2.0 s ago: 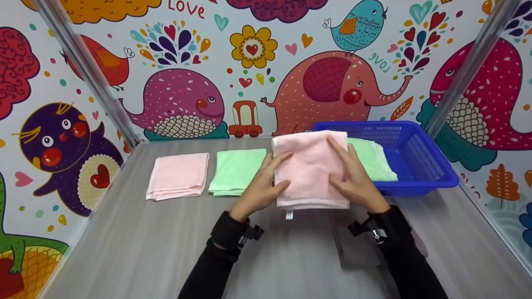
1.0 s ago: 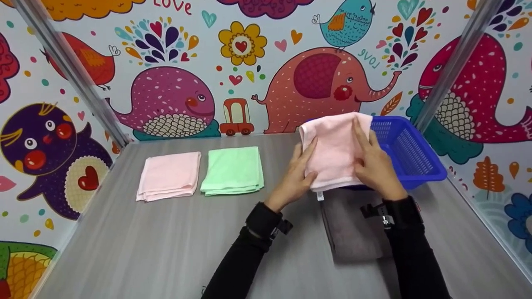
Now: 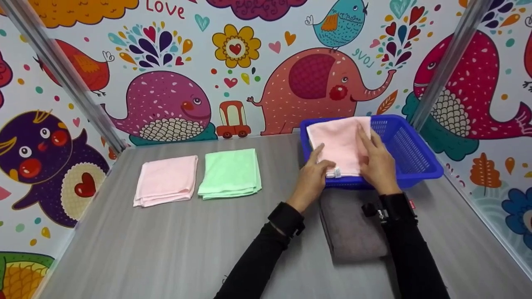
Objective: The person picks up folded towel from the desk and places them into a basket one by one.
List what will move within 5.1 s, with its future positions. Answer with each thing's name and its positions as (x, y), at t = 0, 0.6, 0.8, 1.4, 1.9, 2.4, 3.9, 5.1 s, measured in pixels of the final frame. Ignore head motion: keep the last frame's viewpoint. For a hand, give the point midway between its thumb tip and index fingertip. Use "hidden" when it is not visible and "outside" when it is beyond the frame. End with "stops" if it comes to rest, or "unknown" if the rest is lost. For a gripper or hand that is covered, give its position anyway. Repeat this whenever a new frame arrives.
green folded towel: (230, 174) (230, 174) (230, 174) (230, 174) (230, 174) (230, 174) (248, 172) (269, 181)
left hand: (330, 169) (333, 177) (333, 183) (327, 183) (329, 182) (329, 182) (243, 184) (264, 194)
right hand: (360, 146) (361, 158) (359, 162) (358, 168) (356, 164) (357, 165) (356, 163) (356, 160)

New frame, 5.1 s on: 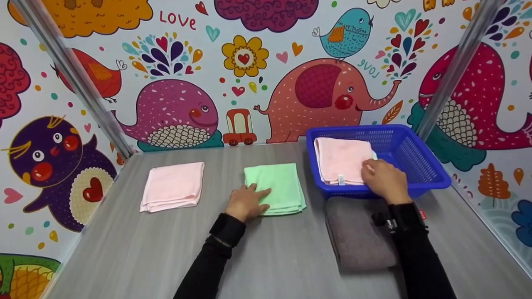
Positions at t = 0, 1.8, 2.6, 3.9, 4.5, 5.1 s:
pink folded towel: (344, 160) (344, 160) (329, 161) (252, 170) (246, 169) (246, 169)
green folded towel: (275, 189) (284, 239) stops
blue plastic basket: (379, 160) (379, 160) (356, 162) (278, 168) (271, 167) (271, 167)
left hand: (270, 202) (278, 256) (277, 255) (277, 255) (262, 236) (257, 231)
right hand: (363, 169) (429, 160) (414, 171) (335, 177) (336, 194) (296, 232)

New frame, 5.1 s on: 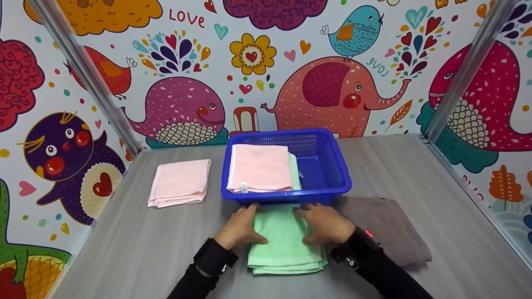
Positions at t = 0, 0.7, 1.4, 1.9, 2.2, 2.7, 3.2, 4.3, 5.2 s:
green folded towel: (286, 238) (288, 242) (291, 186) (315, 163) (320, 153) (315, 161) (311, 165) stops
left hand: (263, 229) (271, 242) (276, 199) (296, 170) (300, 161) (305, 170) (308, 179) (312, 178) (180, 186)
right hand: (301, 230) (299, 233) (311, 181) (339, 157) (339, 154) (323, 171) (319, 176) (319, 175) (322, 171)

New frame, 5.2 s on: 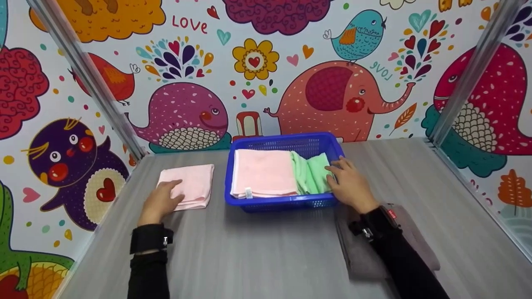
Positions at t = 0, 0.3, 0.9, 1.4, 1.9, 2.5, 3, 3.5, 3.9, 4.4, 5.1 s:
pink folded towel: (185, 186) (183, 187) (189, 203) (194, 245) (260, 255) (296, 253) (295, 253) (295, 253) (296, 256) (297, 260) (302, 194)
left hand: (183, 191) (184, 196) (187, 210) (190, 253) (253, 263) (290, 260) (278, 246) (275, 236) (276, 244) (274, 246) (261, 180)
right hand: (326, 176) (326, 176) (325, 176) (325, 176) (326, 176) (324, 177) (301, 204) (312, 235) (312, 240) (312, 239) (335, 168)

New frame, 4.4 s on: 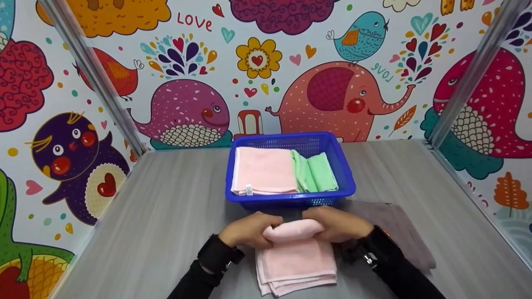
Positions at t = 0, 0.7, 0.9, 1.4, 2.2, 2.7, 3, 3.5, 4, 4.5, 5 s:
pink folded towel: (296, 256) (303, 191) (300, 185) (309, 165) (312, 164) (310, 169) (310, 170) (311, 170) (310, 168) (314, 170) (314, 170)
gray folded towel: (388, 236) (388, 236) (388, 236) (388, 236) (388, 236) (388, 236) (388, 236) (388, 236) (388, 236) (388, 236) (364, 237)
left hand: (273, 242) (262, 177) (265, 172) (282, 158) (304, 174) (313, 184) (314, 186) (314, 187) (312, 183) (285, 181) (276, 186)
right hand: (311, 236) (336, 167) (335, 166) (335, 152) (328, 166) (325, 177) (325, 176) (326, 176) (325, 174) (370, 196) (374, 227)

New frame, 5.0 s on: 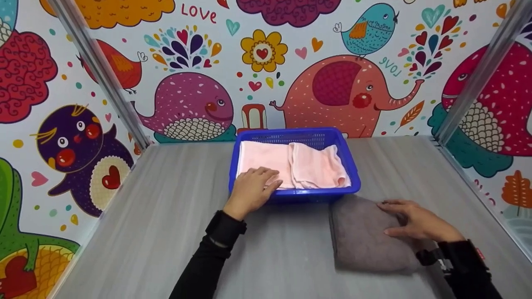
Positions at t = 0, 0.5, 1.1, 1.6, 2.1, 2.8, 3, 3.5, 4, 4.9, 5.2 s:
gray folded towel: (372, 235) (328, 240) (321, 241) (323, 240) (321, 241) (323, 243) (324, 241) (326, 231) (321, 199) (323, 160) (320, 156)
left hand: (280, 182) (293, 204) (300, 232) (303, 236) (303, 237) (304, 241) (305, 241) (305, 229) (300, 199) (306, 166) (302, 161)
right hand: (378, 224) (335, 229) (329, 225) (328, 224) (326, 227) (330, 231) (331, 230) (335, 216) (333, 190) (340, 157) (338, 153)

